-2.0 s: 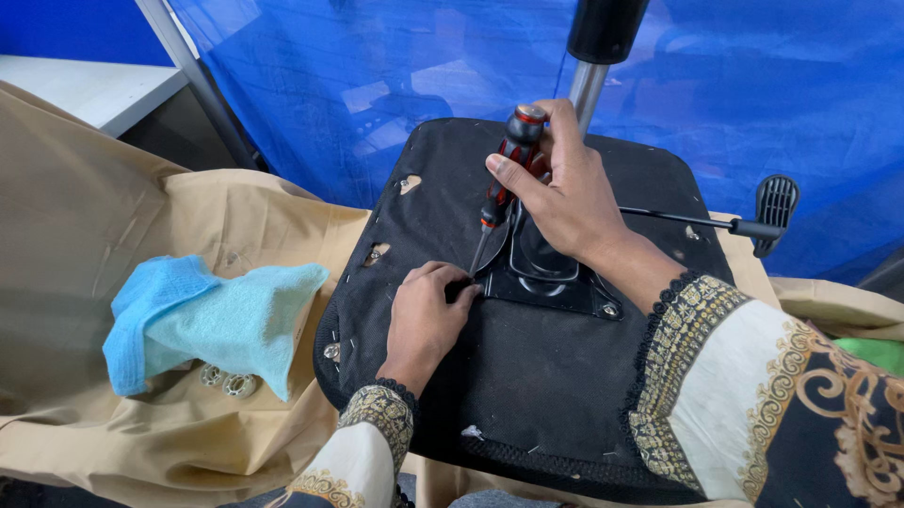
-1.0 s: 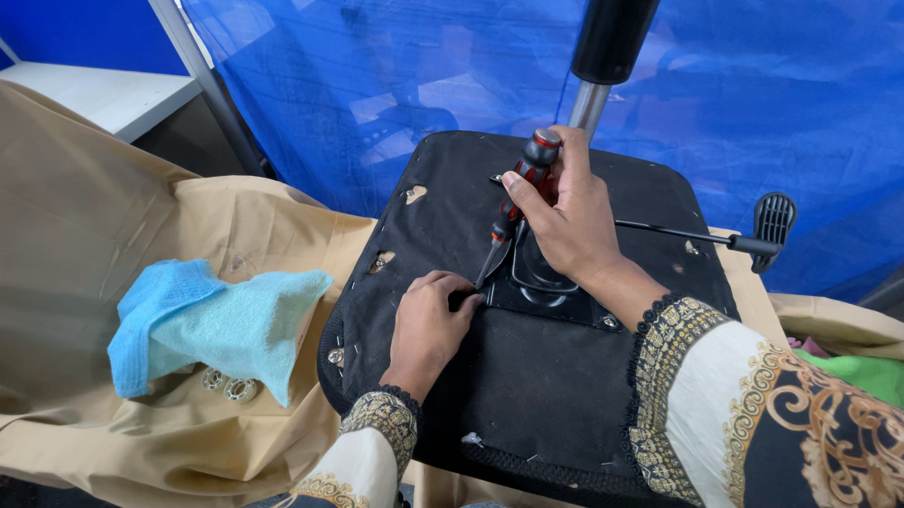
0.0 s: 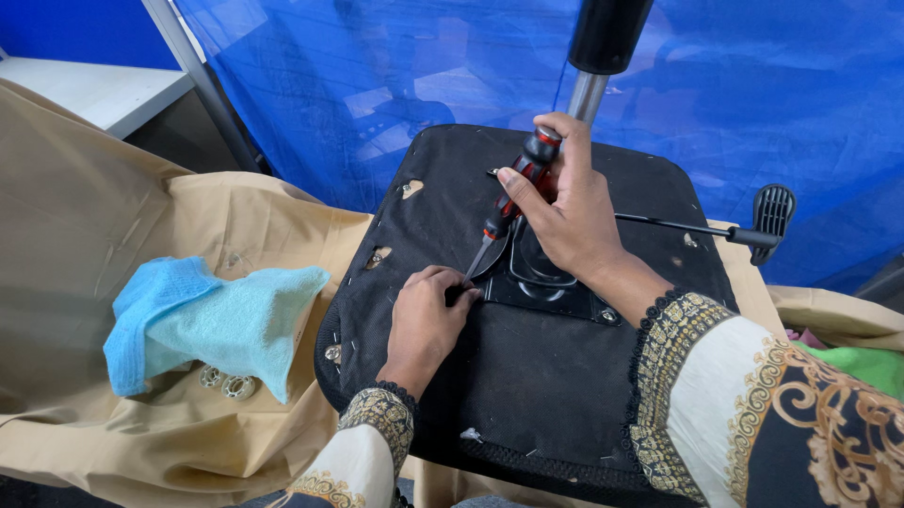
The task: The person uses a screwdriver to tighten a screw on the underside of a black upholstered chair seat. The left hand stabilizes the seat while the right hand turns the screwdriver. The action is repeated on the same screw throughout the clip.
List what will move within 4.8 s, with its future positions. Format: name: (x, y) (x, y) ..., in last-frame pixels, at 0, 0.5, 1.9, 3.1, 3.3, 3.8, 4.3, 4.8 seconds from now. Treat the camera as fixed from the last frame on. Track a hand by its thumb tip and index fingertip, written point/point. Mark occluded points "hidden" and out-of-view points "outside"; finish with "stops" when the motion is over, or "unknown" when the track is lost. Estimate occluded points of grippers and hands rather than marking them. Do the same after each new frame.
red and black screwdriver: (510, 200) (511, 198) (512, 195) (501, 196) (504, 194) (494, 192) stops
right hand: (504, 176)/(537, 126) (507, 172)/(535, 115) (515, 169)/(551, 107) (521, 154)/(521, 115) (524, 138)/(520, 112) (520, 113)/(499, 108) (525, 117)/(495, 114) (508, 128)/(491, 111)

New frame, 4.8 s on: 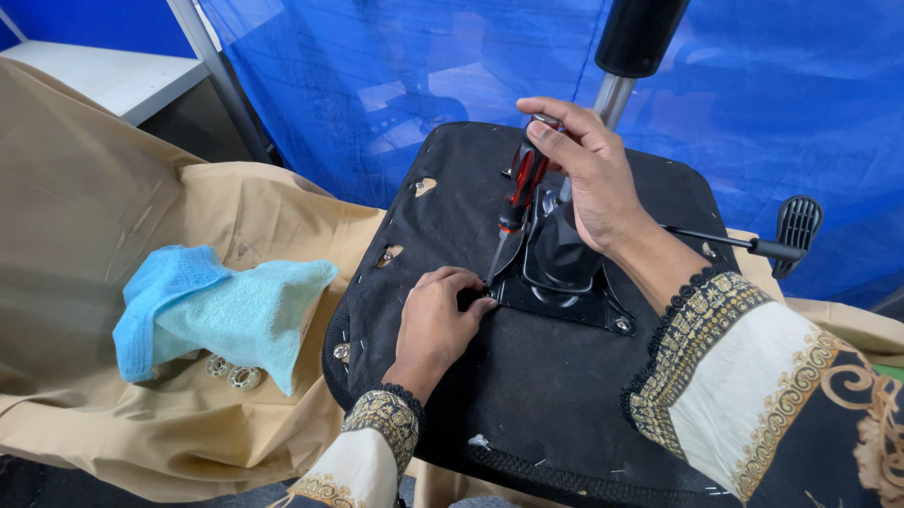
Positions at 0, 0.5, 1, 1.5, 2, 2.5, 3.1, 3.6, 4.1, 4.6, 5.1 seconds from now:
right hand: (535, 127)/(517, 109) (530, 135)/(522, 100) (516, 150)/(517, 106) (516, 145)/(531, 114) (527, 142)/(532, 103) (513, 149)/(526, 114) (517, 145)/(523, 109) (513, 144)/(525, 115) (523, 138)/(528, 108) (536, 130)/(528, 109) (551, 128)/(528, 113)

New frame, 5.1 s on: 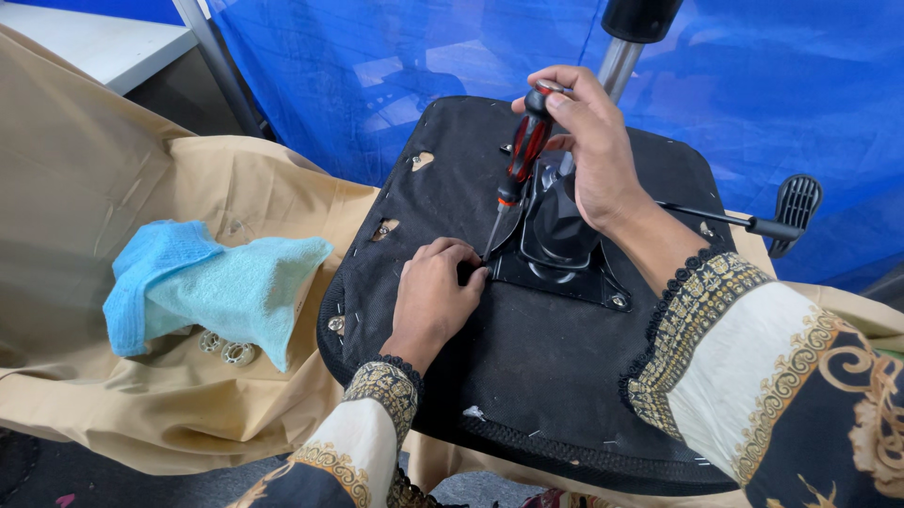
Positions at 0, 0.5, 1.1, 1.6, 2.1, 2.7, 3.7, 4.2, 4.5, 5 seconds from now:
left hand: (482, 272)/(476, 265) (482, 273)/(476, 263) (482, 272)/(476, 264) (483, 272)/(475, 264) (481, 276)/(476, 267) (480, 274)/(474, 268) (482, 274)/(474, 264) (482, 274)/(470, 239) stops
right hand: (554, 98)/(531, 82) (549, 91)/(534, 83) (538, 96)/(527, 75) (543, 94)/(539, 65) (538, 104)/(528, 81) (538, 103)/(538, 72) (533, 100)/(523, 80) (539, 102)/(527, 78) (535, 101)/(531, 88) (536, 97)/(523, 78)

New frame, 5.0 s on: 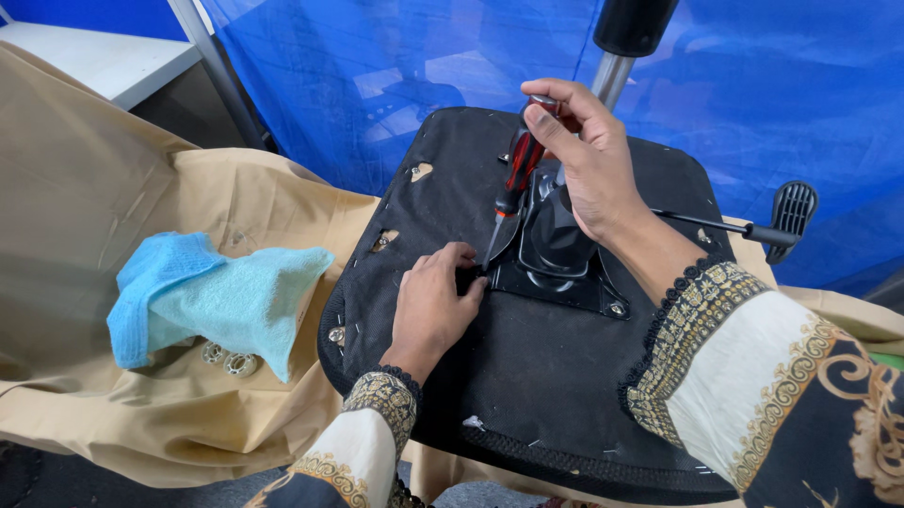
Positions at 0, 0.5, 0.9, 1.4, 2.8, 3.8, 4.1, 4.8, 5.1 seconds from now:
left hand: (482, 282)/(470, 254) (482, 281)/(471, 257) (481, 282)/(472, 258) (483, 281)/(476, 269) stops
right hand: (533, 110)/(520, 91) (533, 111)/(526, 88) (528, 114)/(521, 91) (540, 106)/(525, 86) (540, 117)/(531, 93) (534, 110)/(524, 86) (554, 109)/(532, 93) (528, 112)/(524, 90) (551, 108)/(535, 94)

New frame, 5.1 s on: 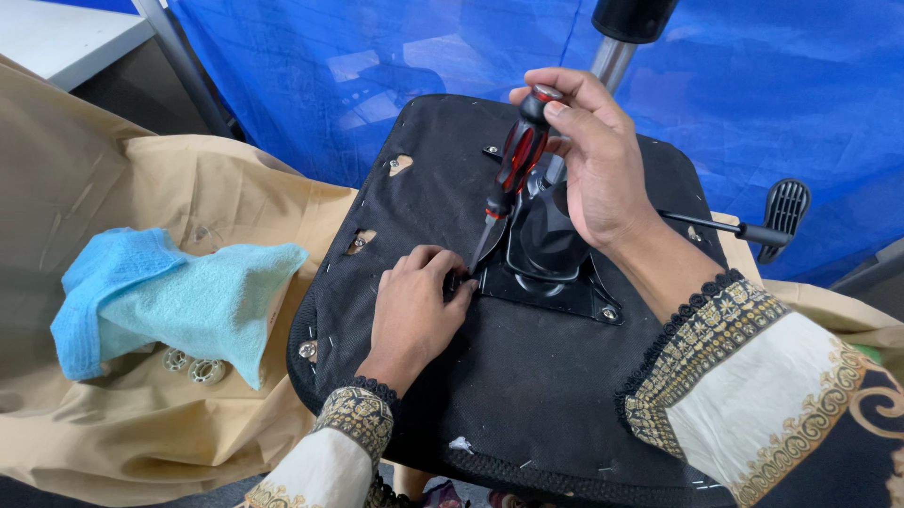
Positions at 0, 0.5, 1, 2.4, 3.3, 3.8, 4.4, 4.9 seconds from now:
right hand: (545, 103)/(527, 86) (546, 97)/(521, 86) (542, 93)/(520, 80) (544, 102)/(525, 81) (548, 100)/(528, 78) (567, 102)/(530, 86) (520, 115)/(519, 75) (537, 103)/(518, 80)

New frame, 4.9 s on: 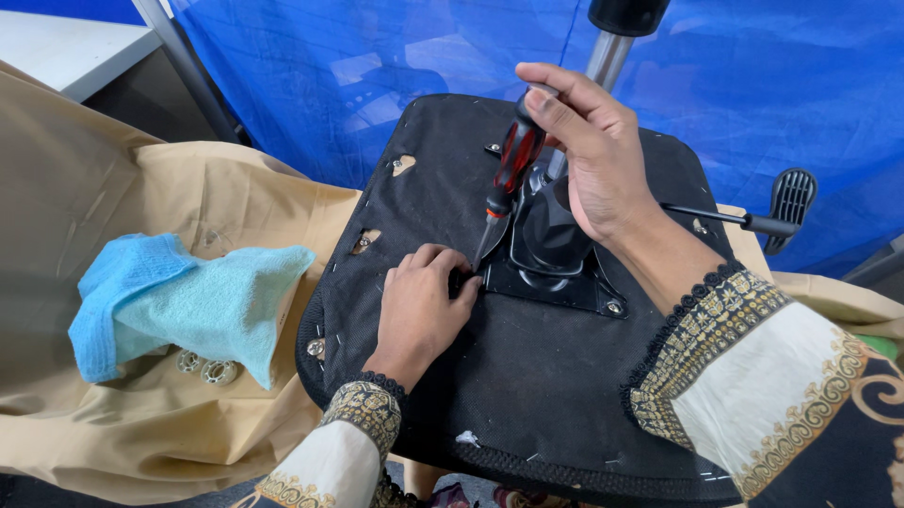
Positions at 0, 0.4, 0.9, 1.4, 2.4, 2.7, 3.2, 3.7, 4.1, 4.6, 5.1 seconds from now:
right hand: (536, 98)/(516, 76) (539, 93)/(514, 81) (554, 88)/(524, 71) (562, 87)/(531, 81) (534, 91)/(512, 74) (558, 88)/(526, 78) (552, 95)/(529, 85) (558, 88)/(519, 89) (560, 100)/(524, 86) (544, 89)/(517, 80) (532, 93)/(511, 72)

